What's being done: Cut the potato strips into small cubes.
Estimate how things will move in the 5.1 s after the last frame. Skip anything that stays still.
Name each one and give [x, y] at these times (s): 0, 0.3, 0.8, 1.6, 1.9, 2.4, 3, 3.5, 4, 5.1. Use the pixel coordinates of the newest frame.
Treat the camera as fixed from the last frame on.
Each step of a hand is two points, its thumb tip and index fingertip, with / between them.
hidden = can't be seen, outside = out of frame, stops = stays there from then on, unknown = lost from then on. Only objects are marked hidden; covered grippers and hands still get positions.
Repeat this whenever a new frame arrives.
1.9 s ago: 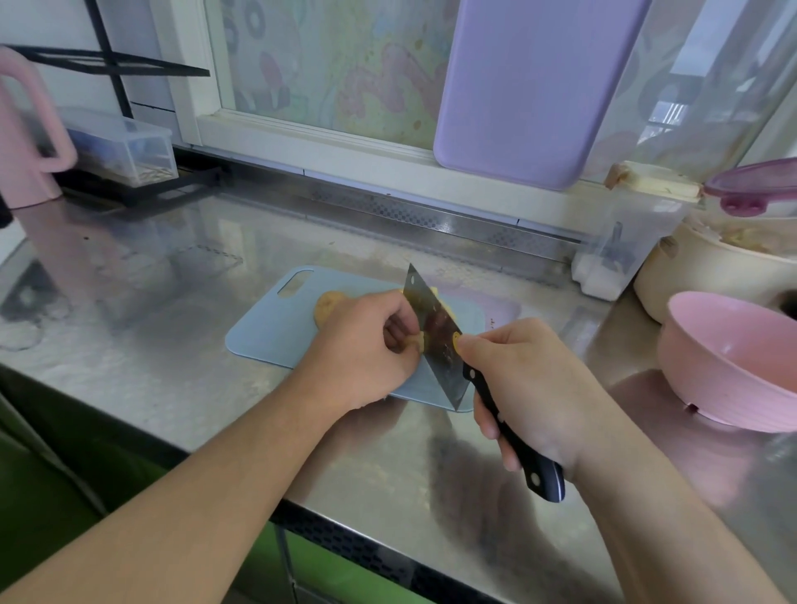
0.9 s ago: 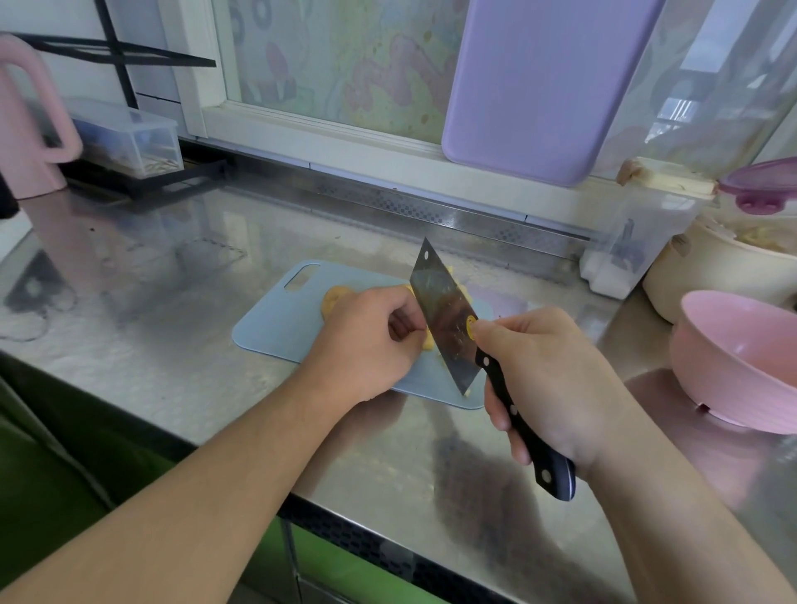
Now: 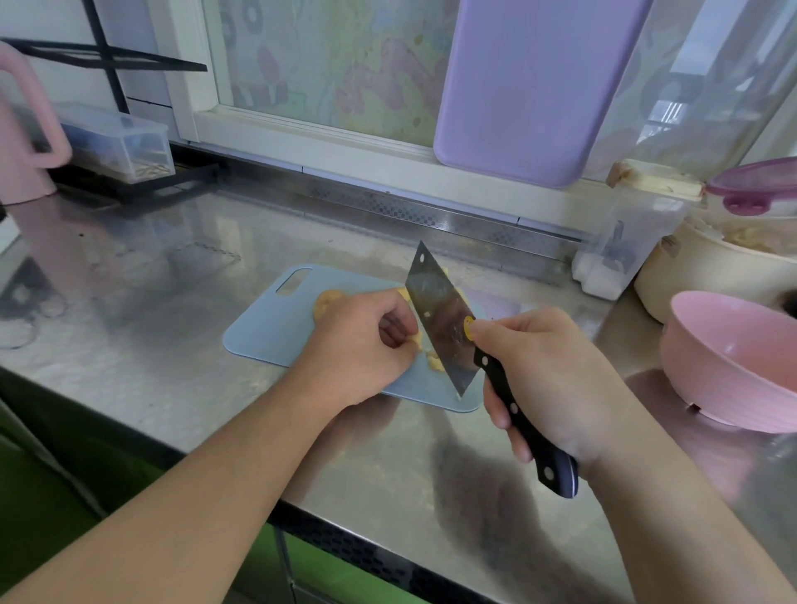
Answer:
cleaver with black handle: [462, 346] [457, 347] [454, 350] [460, 346] [454, 349] [450, 364] [460, 351] [463, 345] [458, 355] [454, 341]
left hand: [409, 345]/[413, 337] [405, 338]/[410, 335] [406, 339]/[409, 337] [402, 340]/[411, 334] [403, 338]/[408, 333] [401, 338]/[405, 335] [408, 337]/[416, 336] [406, 306]/[413, 303] [437, 321]/[435, 321] [440, 248]/[443, 268]
right hand: [482, 328]/[498, 381] [477, 327]/[492, 379] [476, 337]/[480, 383] [482, 329]/[497, 380] [477, 334]/[486, 383] [471, 342]/[471, 384] [480, 337]/[499, 387] [455, 344]/[459, 360] [454, 356]/[457, 356] [463, 358]/[491, 378]

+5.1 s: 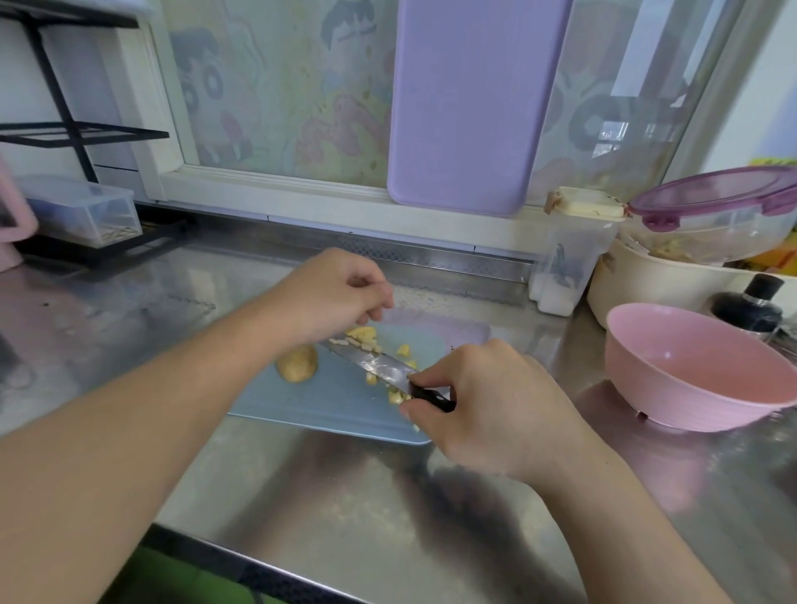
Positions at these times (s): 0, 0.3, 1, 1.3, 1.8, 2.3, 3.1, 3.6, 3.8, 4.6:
cleaver with black handle: [398, 377] [396, 388] [392, 383] [389, 381] [395, 371] [401, 393] [443, 343] [410, 384] [412, 386] [445, 369]
left hand: [386, 289]/[390, 307] [381, 331]/[375, 358] [347, 332]/[374, 329] [354, 342]/[364, 318] [373, 276]/[385, 279] [404, 358]/[404, 362] [352, 292]/[363, 282] [311, 360]/[329, 336] [307, 360]/[327, 335] [345, 337]/[347, 324]
right hand: [407, 394]/[437, 409] [402, 403]/[423, 418] [402, 400]/[406, 404] [400, 399]/[400, 399] [401, 395]/[411, 391] [396, 409]/[400, 397] [459, 329]/[455, 366] [426, 363]/[440, 403] [427, 369]/[444, 408] [458, 357]/[471, 388]

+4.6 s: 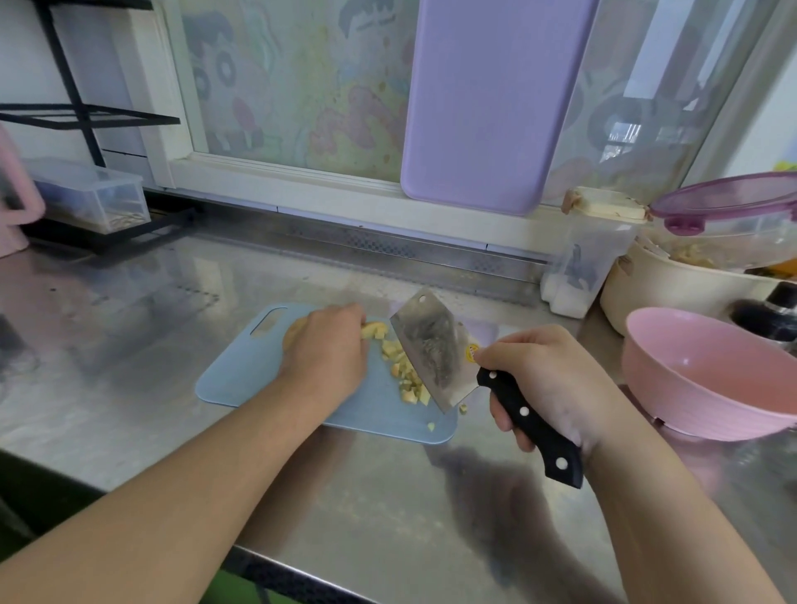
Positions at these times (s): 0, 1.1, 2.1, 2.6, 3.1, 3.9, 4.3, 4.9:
cleaver with black handle: [463, 369] [512, 343] [460, 368] [470, 357] [458, 357] [417, 378] stops
left hand: [357, 332]/[359, 319] [473, 400]/[468, 403] [399, 375]/[417, 379] [436, 412]/[428, 410] [367, 340]/[374, 346] [344, 373]/[346, 364] [357, 393]/[362, 380] [355, 392]/[365, 389]
right hand: [477, 357]/[490, 389] [526, 337]/[521, 353] [475, 356]/[478, 387] [487, 350]/[491, 382] [473, 344]/[474, 380] [436, 366]/[443, 403] [432, 368]/[436, 403] [429, 368]/[434, 402]

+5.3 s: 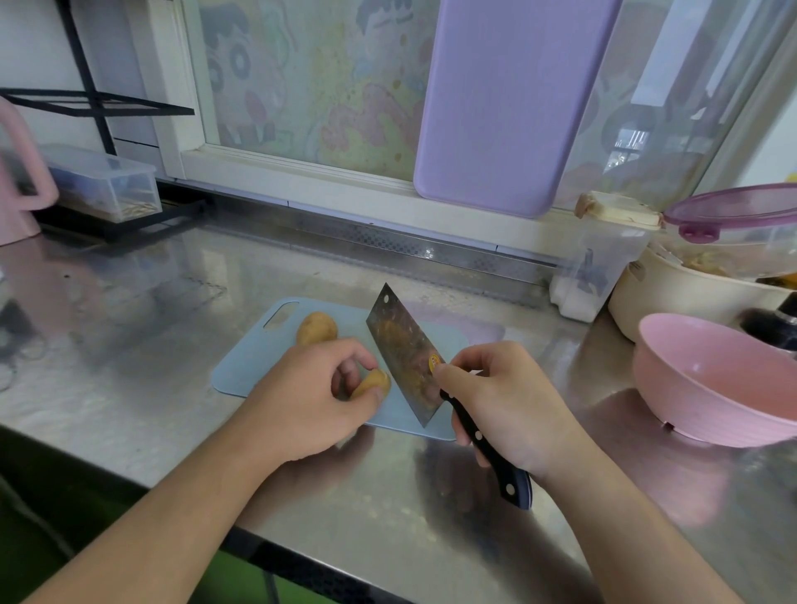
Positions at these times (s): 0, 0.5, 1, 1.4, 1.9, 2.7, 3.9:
cleaver with black handle: [428, 379] [422, 375] [426, 376] [418, 382] [409, 362] [414, 363] [396, 362]
left hand: [381, 384]/[376, 376] [382, 382]/[385, 355] [380, 397]/[383, 364] [376, 389]/[378, 363] [372, 377]/[375, 362] [375, 371]/[372, 365] [372, 374]/[372, 372]
right hand: [445, 367]/[448, 401] [438, 367]/[438, 405] [441, 368]/[437, 402] [425, 369]/[439, 414] [414, 351]/[426, 378] [423, 351]/[446, 386] [405, 349]/[404, 380]

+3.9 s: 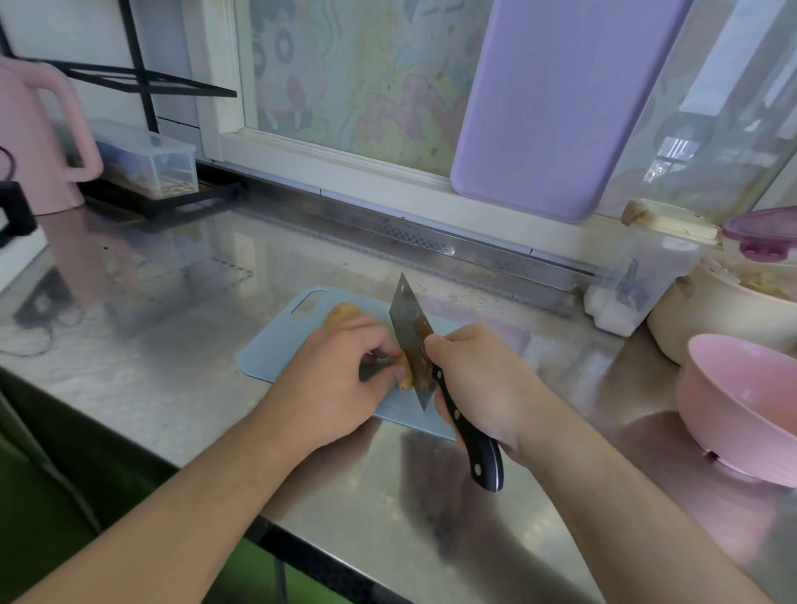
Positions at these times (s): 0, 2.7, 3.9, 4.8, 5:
cleaver with black handle: [427, 361] [433, 382] [433, 373] [420, 382] [433, 381]
right hand: [437, 348]/[435, 381] [443, 360]/[458, 399] [444, 354]/[458, 396] [433, 364]/[447, 389] [440, 366]/[447, 396]

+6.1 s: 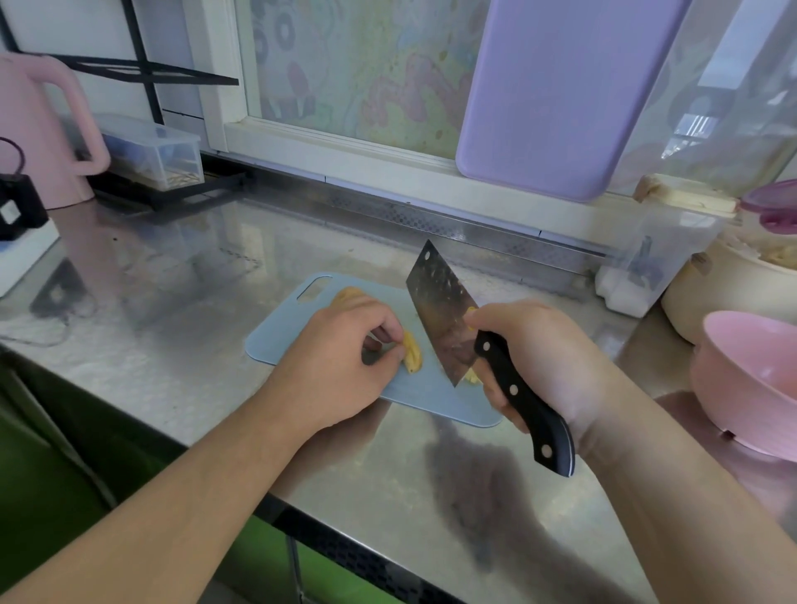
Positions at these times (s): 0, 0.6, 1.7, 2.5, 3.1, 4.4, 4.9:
cleaver with black handle: [466, 336] [447, 346] [427, 365] [430, 357] [475, 324] [462, 335] [455, 352]
long potato wedge with skin: [410, 350] [406, 350] [404, 339] [404, 339] [407, 343] [401, 345] [394, 345]
left hand: [393, 349]/[403, 349] [390, 353]/[406, 337] [415, 283]/[416, 308] [435, 238]/[444, 258] [360, 324]/[403, 319] [404, 350]/[393, 341] [406, 351]/[395, 343]
right hand: [468, 326]/[486, 356] [449, 342]/[476, 372] [411, 364]/[417, 343] [417, 362]/[428, 338] [480, 321]/[479, 322] [468, 333]/[469, 332] [461, 344]/[459, 355]

